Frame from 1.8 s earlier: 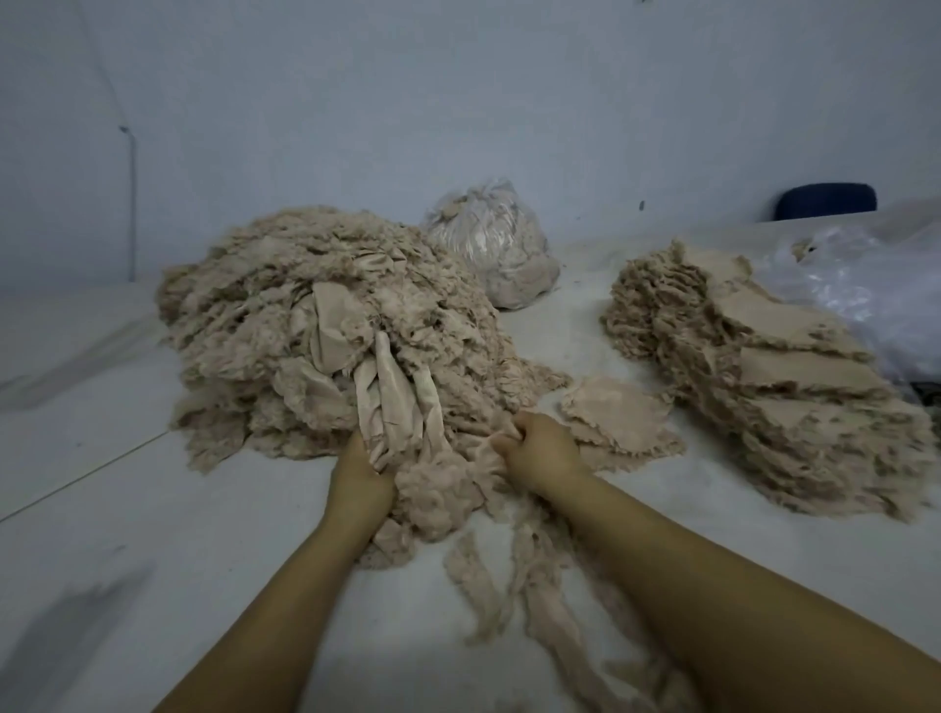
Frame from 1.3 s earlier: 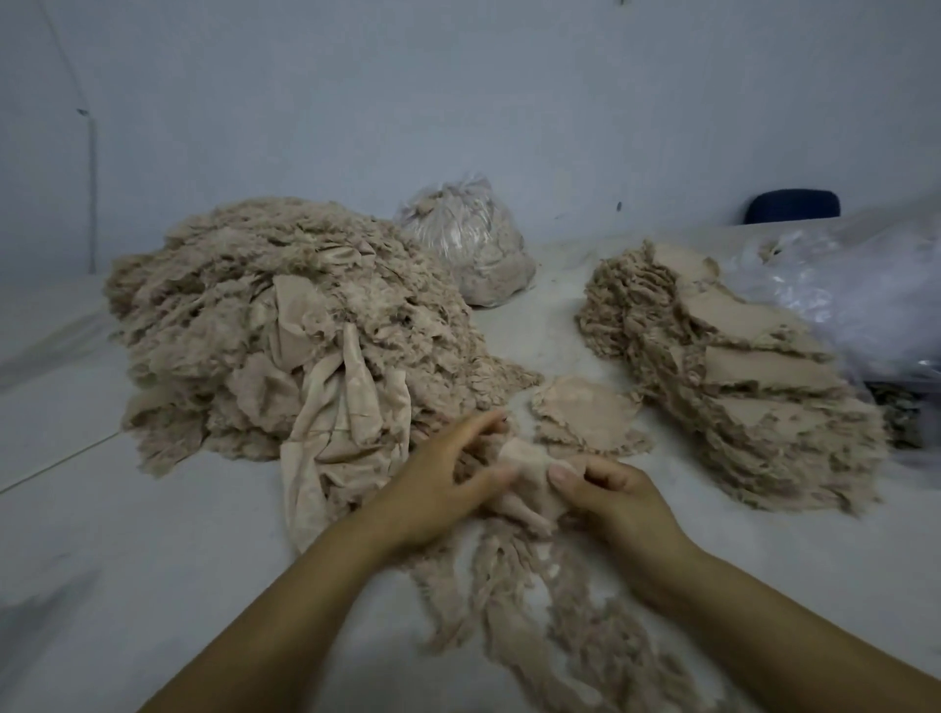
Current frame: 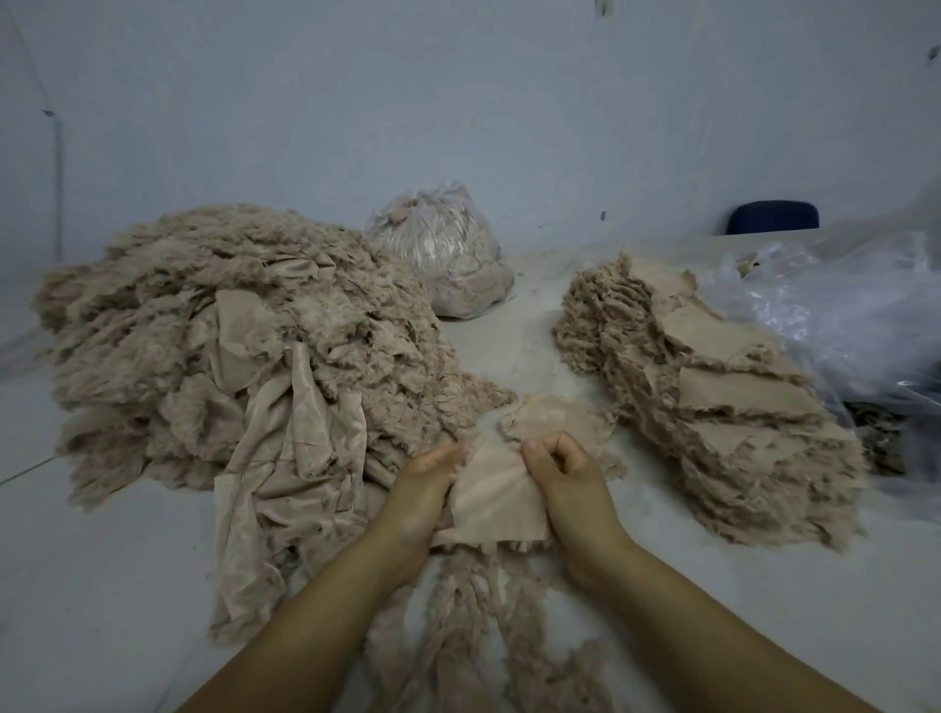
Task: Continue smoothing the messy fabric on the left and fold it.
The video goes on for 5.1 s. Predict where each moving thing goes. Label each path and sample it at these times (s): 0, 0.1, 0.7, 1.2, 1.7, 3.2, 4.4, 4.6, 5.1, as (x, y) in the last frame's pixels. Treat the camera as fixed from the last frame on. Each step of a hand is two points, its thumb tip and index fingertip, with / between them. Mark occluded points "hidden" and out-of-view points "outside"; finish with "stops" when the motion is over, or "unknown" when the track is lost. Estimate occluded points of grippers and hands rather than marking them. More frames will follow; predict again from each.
small beige fabric piece: (494, 500) (494, 509) (500, 504) (555, 416) (543, 427) (552, 426) stops
small beige fabric piece: hidden hidden hidden hidden hidden (555, 487) (505, 466) (528, 450) (508, 529)
frayed beige fabric scrap strips: (485, 639) (485, 639) (485, 639) (477, 609) (478, 613) (449, 613) (489, 624) (477, 624) (446, 614)
left hand: (470, 452)/(492, 461) (471, 454)/(499, 468) (474, 445)/(483, 469) (457, 443)/(457, 499) (431, 502)/(415, 504) (404, 439)/(376, 489) (487, 489)/(481, 482) (436, 556)/(492, 530) (421, 466)/(466, 454)
right hand: (524, 436)/(525, 460) (505, 440)/(507, 471) (521, 438)/(518, 469) (580, 345)/(564, 370) (565, 445)/(564, 434) (559, 441)/(550, 451) (476, 482)/(505, 469) (529, 422)/(527, 445) (521, 493)/(530, 524)

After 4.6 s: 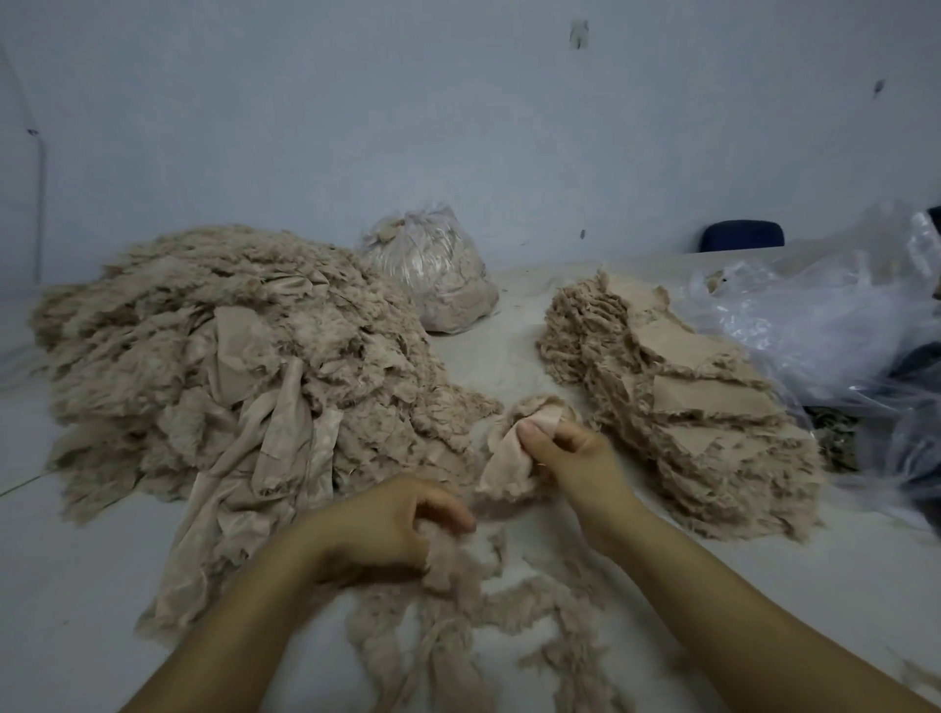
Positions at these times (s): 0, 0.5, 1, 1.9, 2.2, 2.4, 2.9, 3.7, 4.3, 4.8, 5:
small beige fabric piece: (537, 432) (537, 432) (537, 432) (537, 432) (537, 432) (537, 432) (537, 432) (537, 436) (542, 441) (571, 548) (581, 559)
small beige fabric piece: (515, 453) (497, 528) (502, 473) (510, 520) (479, 475) (499, 483) (547, 540) (565, 537) (565, 537) hidden hidden
frayed beige fabric scrap strips: (470, 617) (440, 610) (548, 703) stops
left hand: (430, 556)/(483, 530) (414, 472)/(457, 460) (491, 457)/(505, 467) (485, 448)/(492, 472) (464, 400)/(478, 428) (492, 406)/(512, 420) (503, 474)/(498, 507) (516, 486)/(519, 505) (503, 430)/(504, 414) (535, 525)/(531, 517) (539, 516)/(531, 516)
right hand: (516, 428)/(514, 449) (509, 495)/(518, 523) (520, 455)/(504, 458) (513, 456)/(500, 487) (516, 521)/(498, 526) (555, 482)/(542, 501) (566, 493)/(591, 521) (564, 434)/(588, 450) (578, 427)/(591, 423) (586, 531)/(600, 548) (564, 462)/(563, 458)

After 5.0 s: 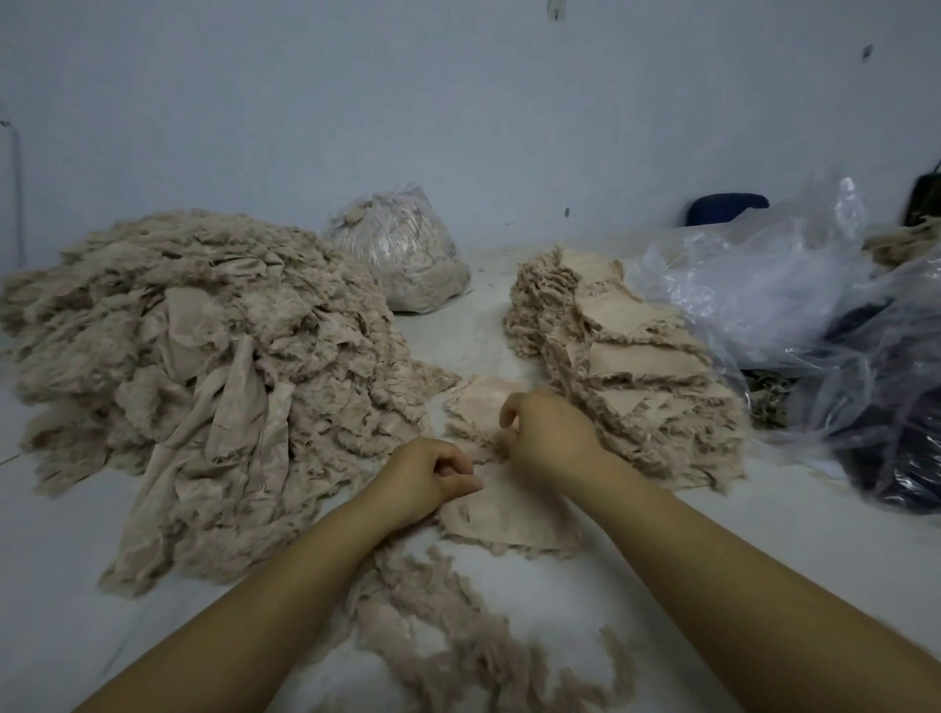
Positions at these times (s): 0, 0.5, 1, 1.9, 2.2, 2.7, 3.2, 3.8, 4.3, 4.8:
small beige fabric piece: (482, 406) (474, 421) (459, 467) (488, 473) (477, 481) (488, 497) (493, 469) (508, 517) stops
small beige fabric piece: hidden hidden hidden hidden hidden (493, 399) (486, 407) (480, 414) (465, 427) (482, 445)
left hand: (481, 478)/(473, 478) (455, 401)/(477, 397) (465, 426)/(461, 422) (456, 430)/(470, 458) (470, 400)/(487, 415) (463, 410)/(455, 429) (484, 418)/(473, 440) (474, 440)/(446, 463) (448, 397)/(451, 427) (454, 416)/(461, 417)
right hand: (506, 428)/(508, 424) (494, 368)/(489, 390) (449, 421)/(462, 416) (495, 433)/(506, 417) (473, 405)/(482, 429) (450, 444)/(472, 447) (513, 398)/(518, 420) (503, 417)/(505, 402) (477, 402)/(484, 410) (497, 433)/(500, 434)

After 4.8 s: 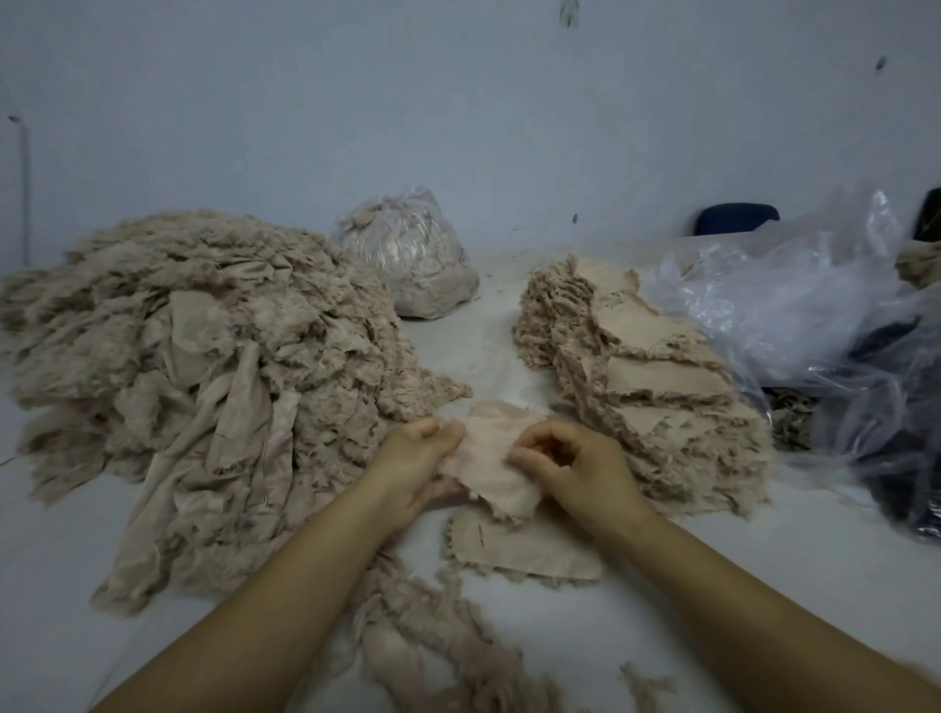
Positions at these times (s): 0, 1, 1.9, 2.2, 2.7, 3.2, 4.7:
small beige fabric piece: (494, 462) (525, 538) (525, 538) (525, 538) hidden hidden hidden
small beige fabric piece: hidden (491, 432) (515, 464) (521, 484) (508, 520) (528, 532) hidden
small beige fabric piece: hidden hidden (492, 440) (492, 440) (492, 440) (520, 443) (536, 496)
left hand: (466, 430)/(473, 432) (470, 475)/(472, 479) (473, 458)/(476, 446) (472, 480)/(468, 469) (473, 463)/(467, 461) (521, 452)/(513, 457) (525, 502)/(476, 465)
right hand: (511, 450)/(514, 451) (510, 456)/(497, 438) (539, 417)/(538, 402) (535, 451)/(531, 439) (518, 489)/(514, 496) (504, 413)/(496, 401) (532, 473)/(549, 444)

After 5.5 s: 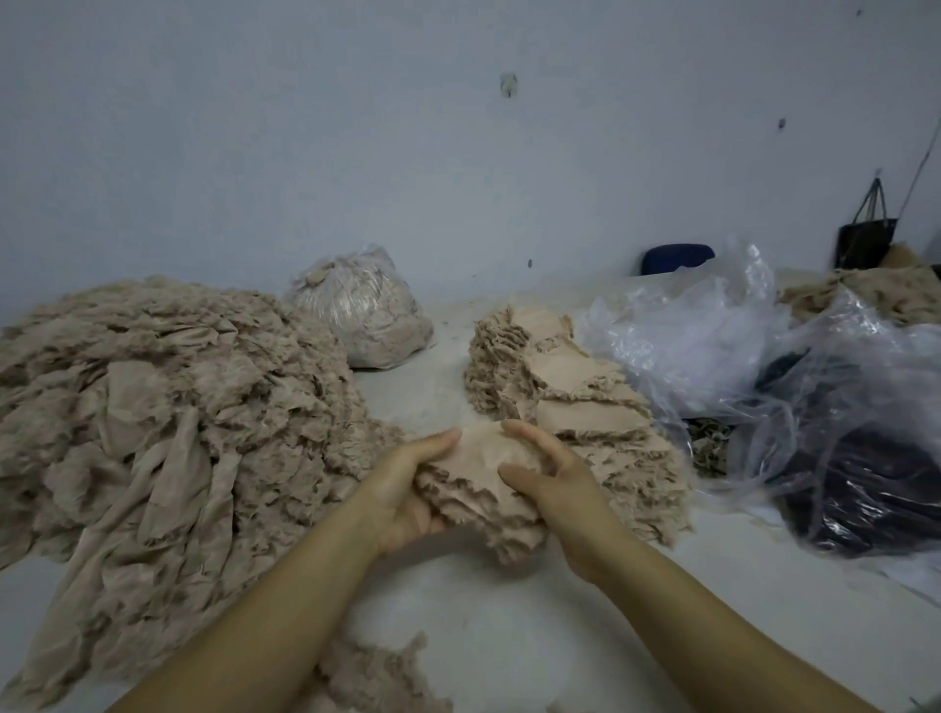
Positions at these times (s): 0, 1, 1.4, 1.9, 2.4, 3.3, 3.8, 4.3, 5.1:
small stack of beige fabric pieces: (482, 485) (546, 375) (568, 370) stops
long creased beige cloth: (147, 534) (147, 534) (147, 534) (147, 534) (147, 534) (247, 522) (235, 539) (223, 542) (186, 543)
frayed beige fabric scrap strips: (368, 679) (321, 642) (308, 632) (347, 685) (354, 668) stops
left hand: (470, 443)/(484, 455) (547, 385)/(532, 378) (339, 521)/(348, 530) (263, 541)/(261, 551) (261, 485)/(255, 449) (356, 550)/(327, 557) (363, 475)/(358, 499) (323, 462)/(322, 477) (398, 582)/(397, 479)
right hand: (499, 467)/(497, 423) (557, 367)/(551, 359) (380, 524)/(370, 498) (390, 598)/(398, 616) (345, 520)/(368, 532) (427, 483)/(412, 496) (375, 486)/(369, 519) (368, 507)/(385, 533) (425, 476)/(437, 458)

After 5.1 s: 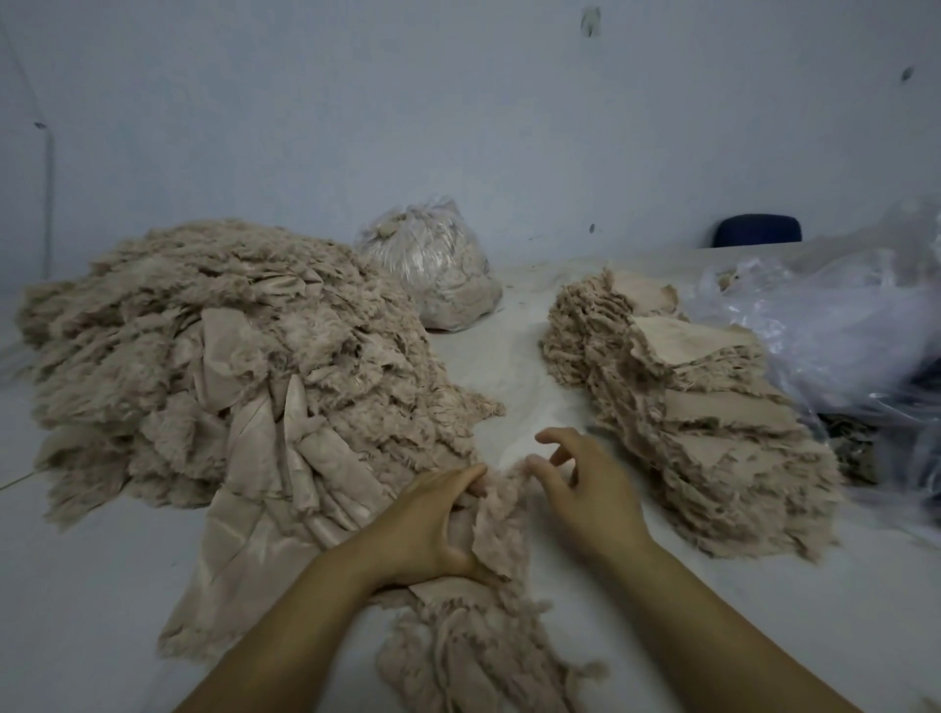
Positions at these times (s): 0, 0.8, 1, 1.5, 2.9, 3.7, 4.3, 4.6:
long creased beige cloth: (294, 515) (307, 519) (307, 519) (307, 519) (307, 519) (307, 519) (307, 519) (364, 626)
small beige fabric piece: (500, 522) (534, 529) (548, 536) (513, 540) (534, 511) (547, 496) (559, 485) (567, 502)
left hand: (497, 570)/(491, 457) (514, 544)/(520, 526) (559, 534)/(544, 482) (543, 593)/(480, 475) (476, 457)/(479, 472) (555, 468)/(541, 463) (463, 458)/(475, 442) (405, 531)/(409, 510)
right hand: (526, 457)/(536, 437) (614, 498)/(598, 498) (557, 471)/(560, 454) (512, 527)/(507, 486) (548, 555)/(513, 516) (543, 549)/(513, 533) (553, 518)/(539, 476) (402, 557)/(434, 557)

